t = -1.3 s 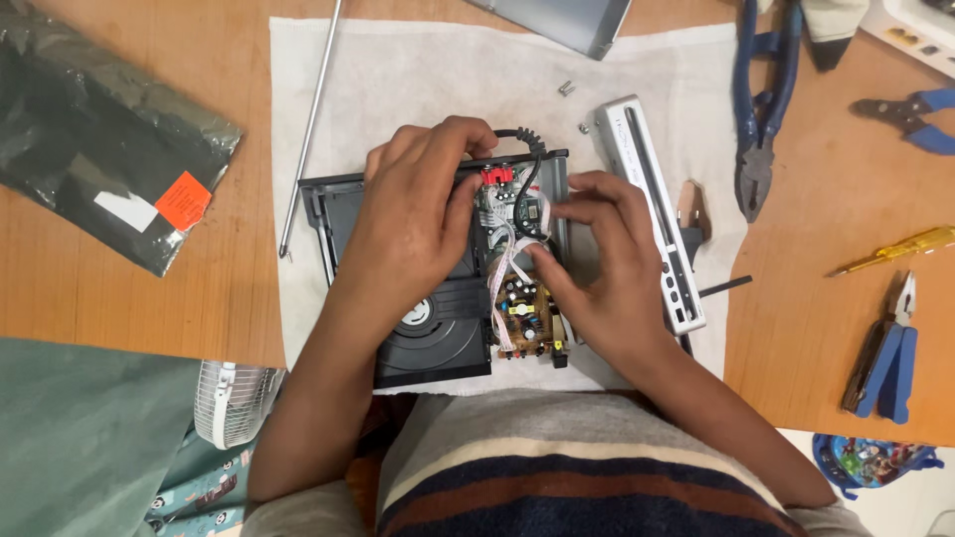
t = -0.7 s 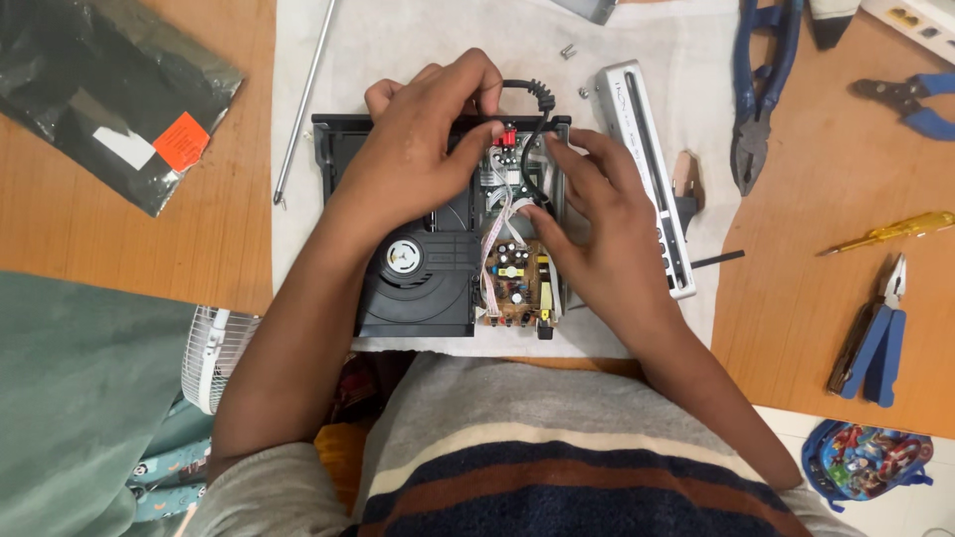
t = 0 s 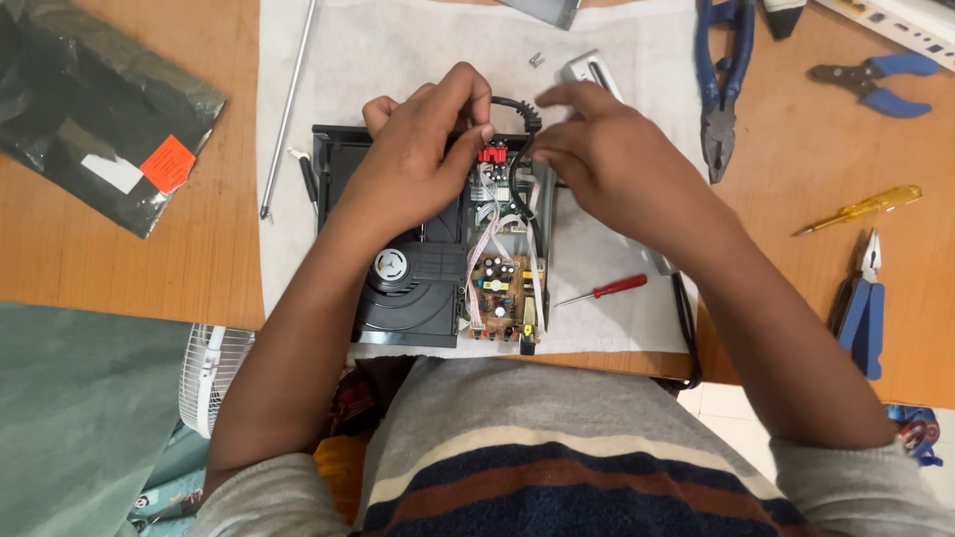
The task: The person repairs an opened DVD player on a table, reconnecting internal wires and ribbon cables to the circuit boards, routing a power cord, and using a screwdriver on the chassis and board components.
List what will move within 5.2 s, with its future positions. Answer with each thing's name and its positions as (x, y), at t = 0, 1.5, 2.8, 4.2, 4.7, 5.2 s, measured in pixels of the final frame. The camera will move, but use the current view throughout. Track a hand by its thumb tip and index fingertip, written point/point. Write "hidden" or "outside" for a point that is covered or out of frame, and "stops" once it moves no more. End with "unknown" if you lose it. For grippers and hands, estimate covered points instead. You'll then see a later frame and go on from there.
opened DVD player: (436, 239) (429, 238) (425, 228) (427, 217) (423, 216) (405, 206)
left hand: (484, 134)/(477, 117) (498, 151)/(487, 130) (471, 136)/(466, 129) (478, 104)/(466, 87) (448, 91)/(447, 76) (381, 81)/(364, 61)
right hand: (547, 161)/(531, 146) (536, 172)/(538, 155) (553, 223)/(546, 203) (548, 237)/(526, 196) (536, 239)/(516, 182) (491, 244)/(489, 163)

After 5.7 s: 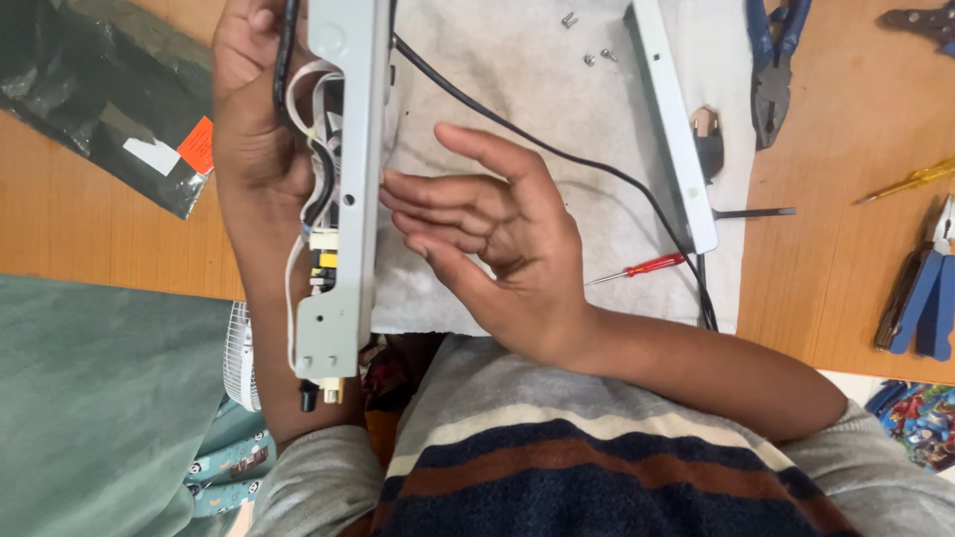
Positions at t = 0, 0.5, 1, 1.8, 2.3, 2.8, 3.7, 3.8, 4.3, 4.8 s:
opened DVD player: (340, 186) (377, 186) (470, 184) (480, 192) (487, 195) (474, 178) (480, 185) stops
left hand: (314, 49)/(280, 27) (347, 38)/(319, 24) (465, 53)/(452, 38) (488, 68)/(492, 39) (490, 82)/(513, 39) (505, 90)/(527, 39) (516, 106)/(548, 49) (519, 106)/(551, 48) (520, 114)/(559, 54) (520, 123)/(567, 58)
right hand: (424, 240)/(448, 141) (433, 195)/(454, 126) (546, 181)/(544, 152) (566, 188)/(558, 160) (580, 156)/(563, 154) (555, 160)/(562, 133) (562, 163)/(567, 120) (562, 165)/(569, 117) (572, 177)/(571, 135) (573, 183)/(581, 127)

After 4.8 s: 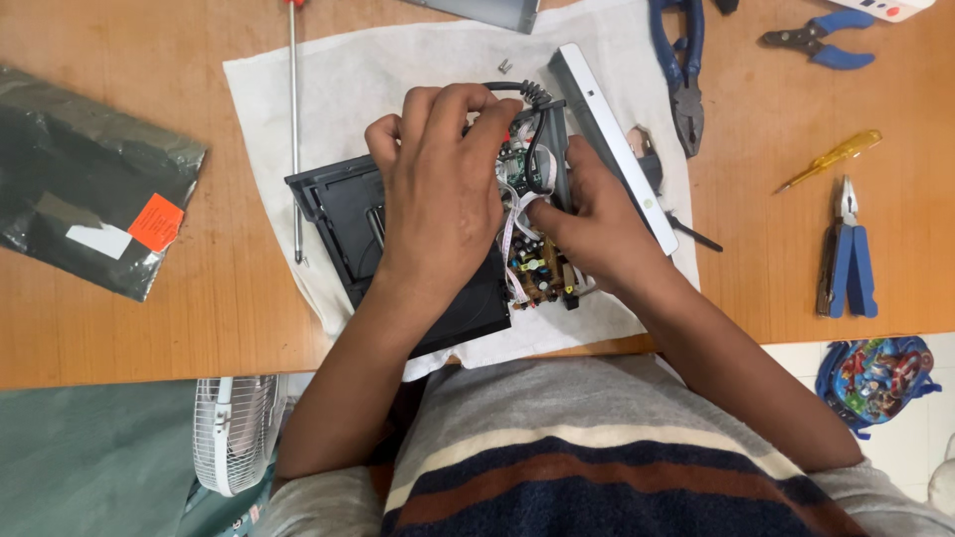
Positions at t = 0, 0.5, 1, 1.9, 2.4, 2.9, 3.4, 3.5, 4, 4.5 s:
left hand: (478, 163)/(512, 101) (489, 166)/(518, 105) (479, 157)/(517, 101) (414, 98)/(432, 79) (434, 104)/(457, 69) (431, 115)/(457, 81) (430, 109)/(450, 84) (428, 107)/(446, 85) (452, 101)/(452, 74) (470, 130)/(469, 82)
right hand: (533, 209)/(531, 158) (532, 210)/(542, 163) (535, 219)/(536, 171) (502, 219)/(495, 180) (530, 212)/(522, 187) (518, 209)/(503, 182) (516, 198)/(506, 175) (519, 198)/(511, 184) (525, 186)/(510, 179) (536, 200)/(525, 179)

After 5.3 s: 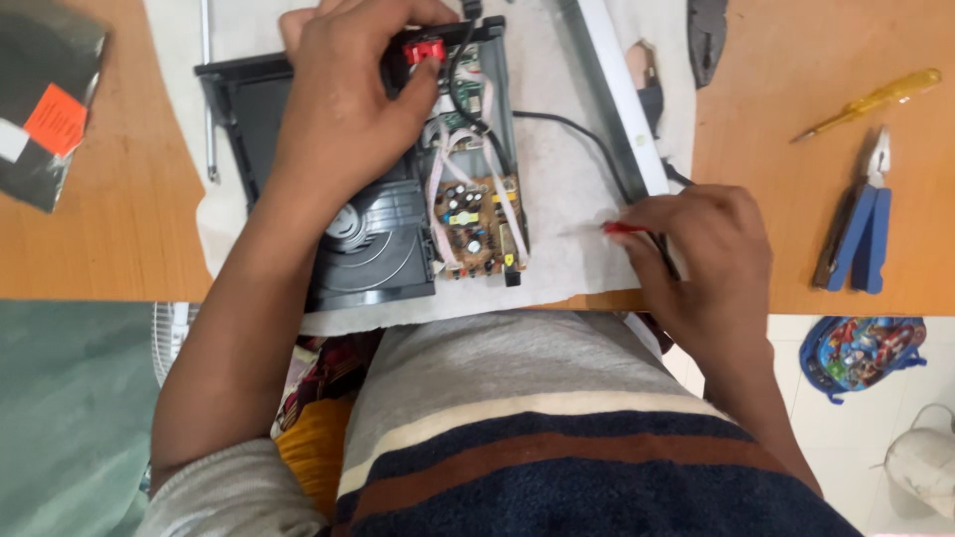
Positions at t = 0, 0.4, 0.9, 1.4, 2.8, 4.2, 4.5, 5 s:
small red screwdriver: (612, 228) (461, 228) (471, 165) (476, 153) (473, 154) (589, 154) (580, 110) (464, 122)
left hand: (424, 74)/(438, 31) (431, 71)/(447, 18) (424, 78)/(447, 27) (421, 80)/(442, 36) (423, 78)/(445, 31) (450, 158)/(445, 30) (446, 161)/(445, 20) (445, 157)/(444, 2)
right hand: (620, 235)/(627, 220) (502, 204)/(519, 192) (488, 196)/(509, 191) (491, 209)/(511, 199) (479, 212)/(496, 204) (582, 170)/(572, 185) (534, 167)/(560, 158) (479, 175)/(484, 135)

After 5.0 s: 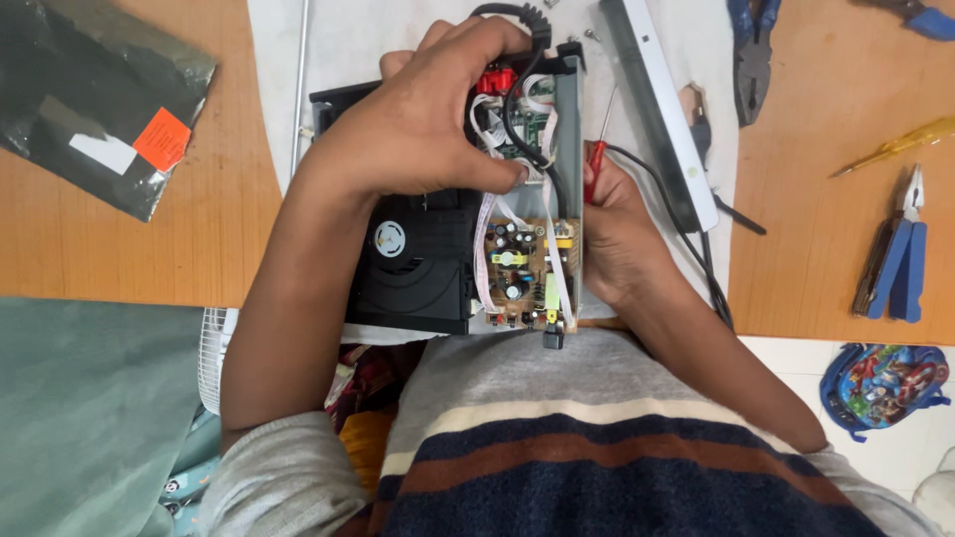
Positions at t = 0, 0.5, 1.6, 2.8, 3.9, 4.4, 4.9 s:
small red screwdriver: (598, 149) (611, 156) (632, 144) (627, 137) (619, 149) (639, 149) (638, 153)
left hand: (516, 181)/(529, 46) (520, 187)/(531, 61) (536, 175)/(534, 72) (530, 178)/(528, 65) (538, 179)/(533, 57) (539, 177)/(533, 64) (530, 139)/(530, 71)
right hand: (541, 199)/(547, 163) (535, 200)/(576, 186) (592, 177)/(611, 171) (591, 168)/(606, 169) (547, 192)/(596, 176) (584, 164)/(609, 160) (600, 163)/(611, 173)

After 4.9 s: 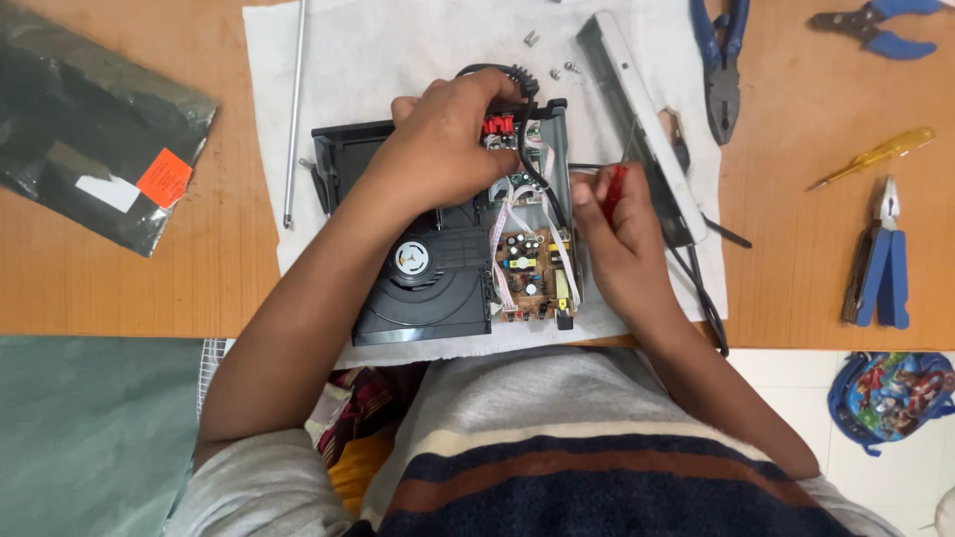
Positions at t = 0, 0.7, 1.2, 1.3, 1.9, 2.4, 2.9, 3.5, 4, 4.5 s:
small red screwdriver: (619, 175) (592, 219) (594, 249) (581, 248) (555, 250) (559, 255) (568, 243) (532, 229) (534, 222) (535, 222)
left hand: (516, 165)/(513, 102) (488, 129)/(513, 102) (496, 135)/(513, 98) (506, 161)/(517, 96) (507, 198)/(522, 107) (497, 190)/(518, 109) (499, 188)/(518, 109) (497, 166)/(513, 114) (495, 170)/(512, 116) (493, 177)/(515, 115)
right hand: (584, 185)/(595, 194) (594, 230)/(585, 202) (585, 252)/(596, 234) (569, 251)/(581, 235) (547, 254)/(554, 237) (546, 256)/(556, 241) (559, 244)/(571, 232) (539, 239)/(523, 213) (544, 235)/(531, 210) (536, 233)/(537, 217)

